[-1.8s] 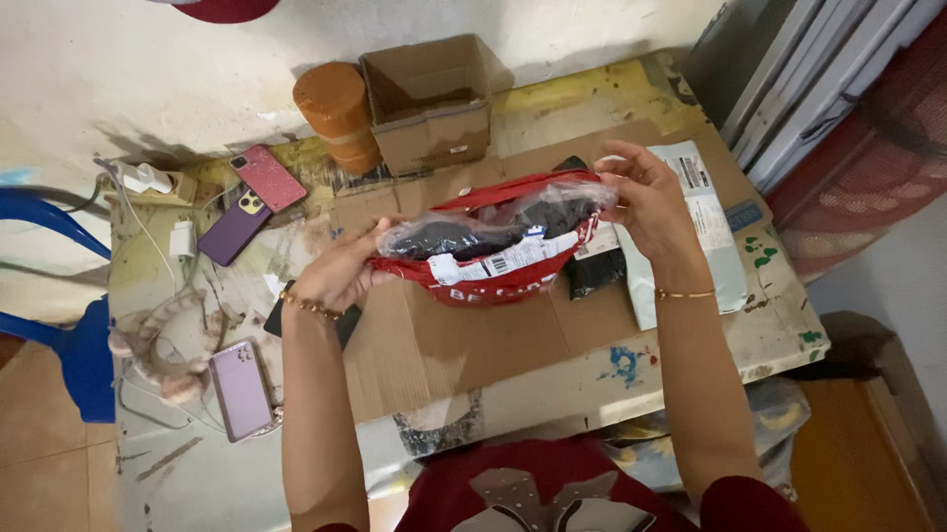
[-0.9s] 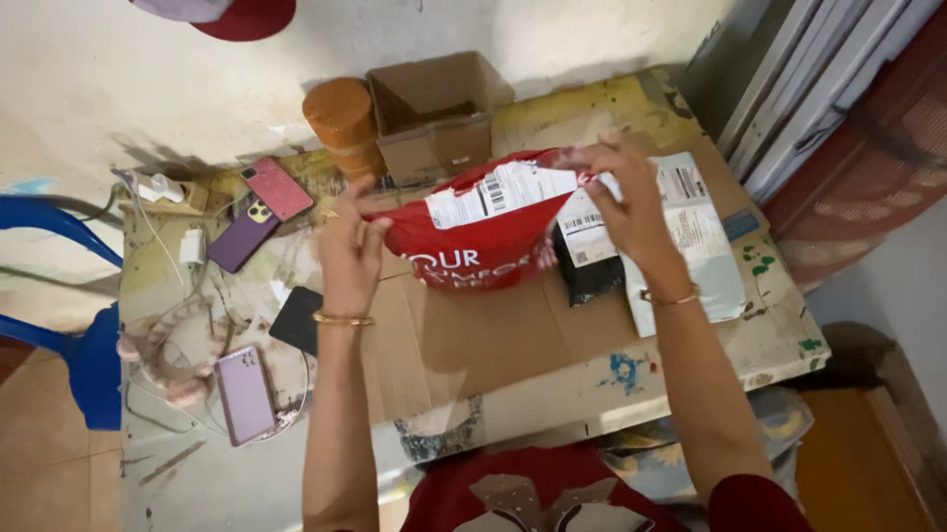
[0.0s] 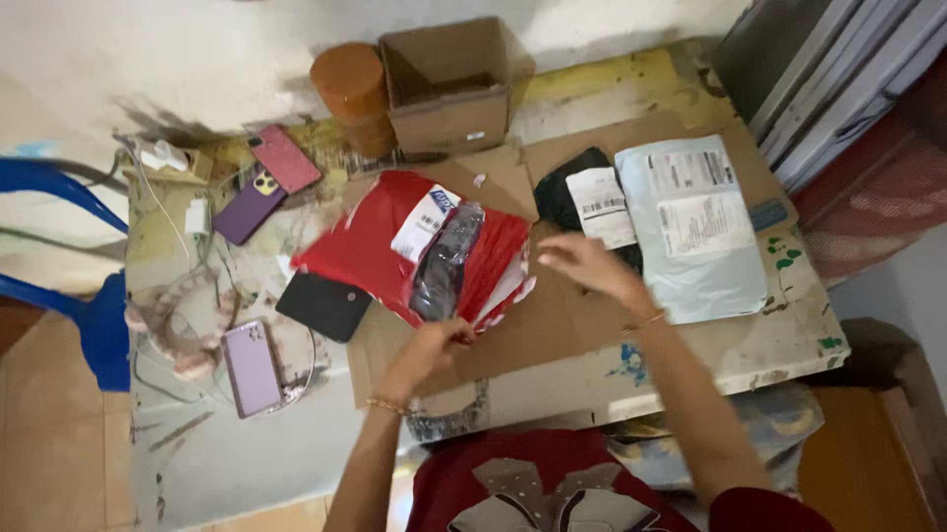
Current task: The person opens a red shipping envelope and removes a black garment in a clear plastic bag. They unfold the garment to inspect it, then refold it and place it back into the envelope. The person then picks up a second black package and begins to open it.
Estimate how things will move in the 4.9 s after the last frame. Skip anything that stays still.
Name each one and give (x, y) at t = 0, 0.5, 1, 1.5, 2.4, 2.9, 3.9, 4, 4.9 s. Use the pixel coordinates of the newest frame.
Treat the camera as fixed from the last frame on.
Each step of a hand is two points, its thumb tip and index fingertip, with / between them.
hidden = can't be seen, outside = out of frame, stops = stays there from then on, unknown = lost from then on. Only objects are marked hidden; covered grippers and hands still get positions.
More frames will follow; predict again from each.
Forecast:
red shipping envelope: (426, 251) (440, 267) (446, 278) (461, 277) (492, 266) (478, 267) (475, 276) (476, 276) (487, 251)
left hand: (460, 345)/(475, 332) (461, 275)/(424, 238) (453, 247)/(434, 221) (473, 240)/(461, 207) (499, 252)/(479, 221) (456, 214)/(435, 189) (468, 343)/(459, 338) (466, 326)/(457, 326) (419, 268)/(417, 271)
right hand: (543, 262)/(540, 245) (534, 297)/(535, 276) (496, 229)/(492, 203) (484, 234)/(485, 206) (520, 237)/(530, 212) (489, 198)/(499, 166) (540, 318)/(560, 287) (541, 314)/(563, 286) (554, 260)/(538, 259)

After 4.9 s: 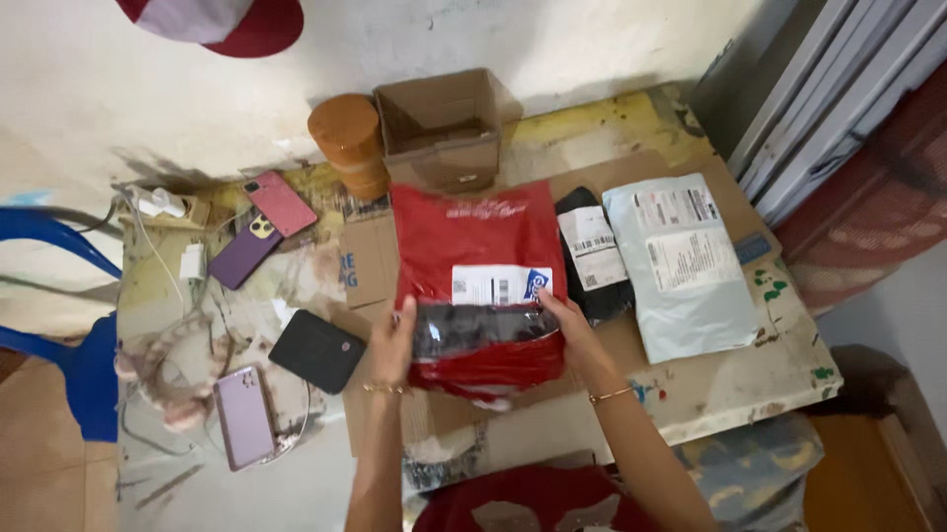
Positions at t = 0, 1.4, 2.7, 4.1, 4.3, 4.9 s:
red shipping envelope: (478, 285) (431, 128) stops
black package with white label: (590, 254) (590, 254) (508, 292) (539, 314) (542, 311) (531, 295)
left hand: (410, 303)/(409, 306) (360, 164)/(335, 155) (490, 290)/(517, 292) (520, 358)/(536, 310) (479, 322)/(445, 295) (473, 312)/(454, 284)
right hand: (543, 292)/(528, 291) (463, 180)/(445, 192) (562, 338)/(575, 304) (600, 313)/(608, 279) (611, 321)/(619, 278) (588, 310)/(621, 275)

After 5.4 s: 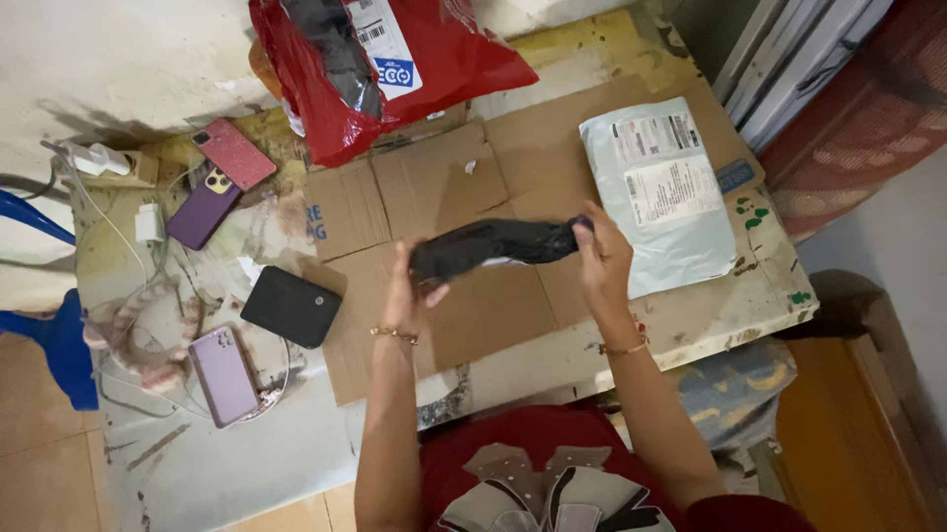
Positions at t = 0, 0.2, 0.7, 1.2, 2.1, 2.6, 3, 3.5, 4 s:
black package with white label: (496, 247) (510, 265) (510, 258) (497, 267) (499, 280) (498, 282) (500, 280) (516, 253) (509, 270)
left hand: (402, 246)/(429, 244) (419, 251)/(448, 273) (433, 251)/(432, 280) (454, 297)/(432, 274) (503, 270)/(498, 261) (497, 276)/(490, 266) (501, 263)/(499, 251) (510, 264)/(510, 259) (508, 274)/(503, 260)
right hand: (580, 227)/(584, 212) (581, 208)/(580, 224) (572, 204)/(568, 205) (533, 251)/(555, 222) (520, 266)/(526, 265) (535, 270)/(539, 265) (522, 274)/(531, 265) (533, 269)/(531, 258) (519, 268)/(515, 259)

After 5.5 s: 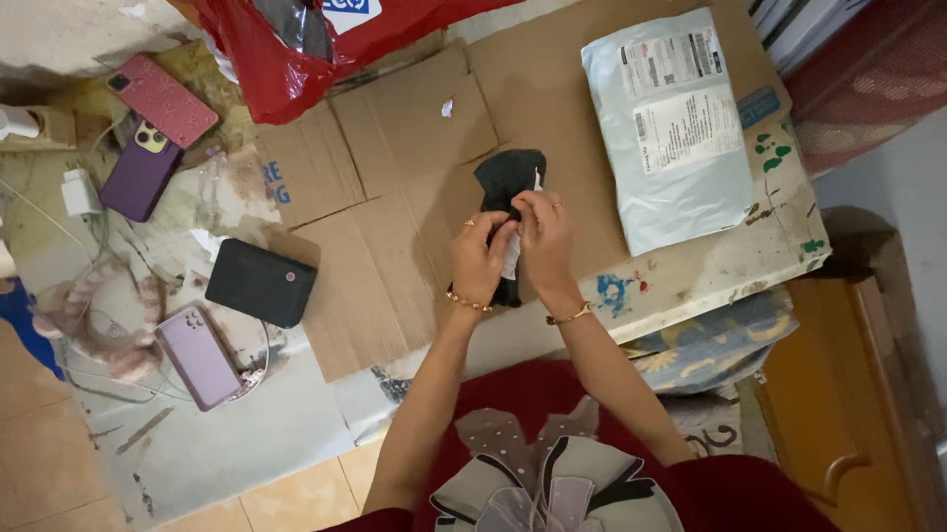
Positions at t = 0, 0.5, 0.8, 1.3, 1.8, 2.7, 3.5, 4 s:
black package with white label: (503, 225) (504, 225) (491, 228) (496, 233) (520, 196) (513, 212) (494, 217) (503, 219)
left hand: (512, 224)/(508, 217) (513, 224)/(508, 222) (505, 229)/(480, 222) (485, 206)/(483, 205) (500, 219)/(514, 180) (493, 188)/(479, 187) (481, 219)/(484, 210) (492, 215)/(483, 208)
right hand: (519, 202)/(518, 201) (530, 185)/(527, 189) (509, 198)/(507, 197) (518, 193)/(519, 175) (545, 164)/(538, 180) (518, 195)/(528, 177) (506, 189)/(508, 194) (514, 189)/(516, 194)

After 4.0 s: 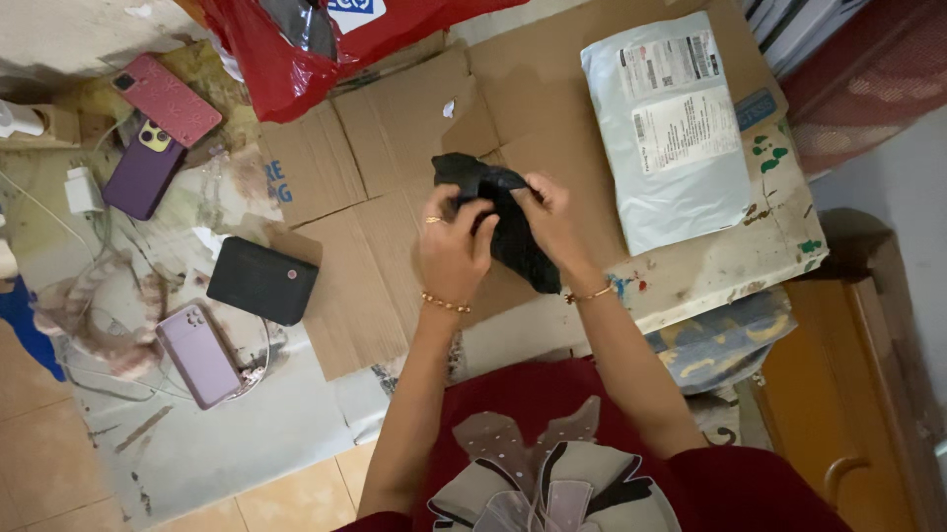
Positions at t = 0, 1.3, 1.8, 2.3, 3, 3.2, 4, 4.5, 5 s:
black package with white label: (505, 219) (490, 225) (464, 216) (485, 210) (492, 218) (493, 221) (496, 230) stops
left hand: (494, 214)/(485, 208) (455, 213)/(461, 206) (430, 202)/(419, 206) (421, 221)/(405, 209) (478, 203)/(477, 196) (484, 201)/(475, 193) (484, 196)/(480, 195) (481, 181)/(477, 181) (502, 185)/(502, 181)
right hand: (516, 189)/(518, 194) (506, 209)/(496, 190) (522, 197)/(522, 190) (497, 214)/(504, 197) (488, 209)/(497, 195) (493, 208)/(494, 210) (494, 206)/(506, 220) (513, 208)/(528, 222) (513, 205)/(521, 224)

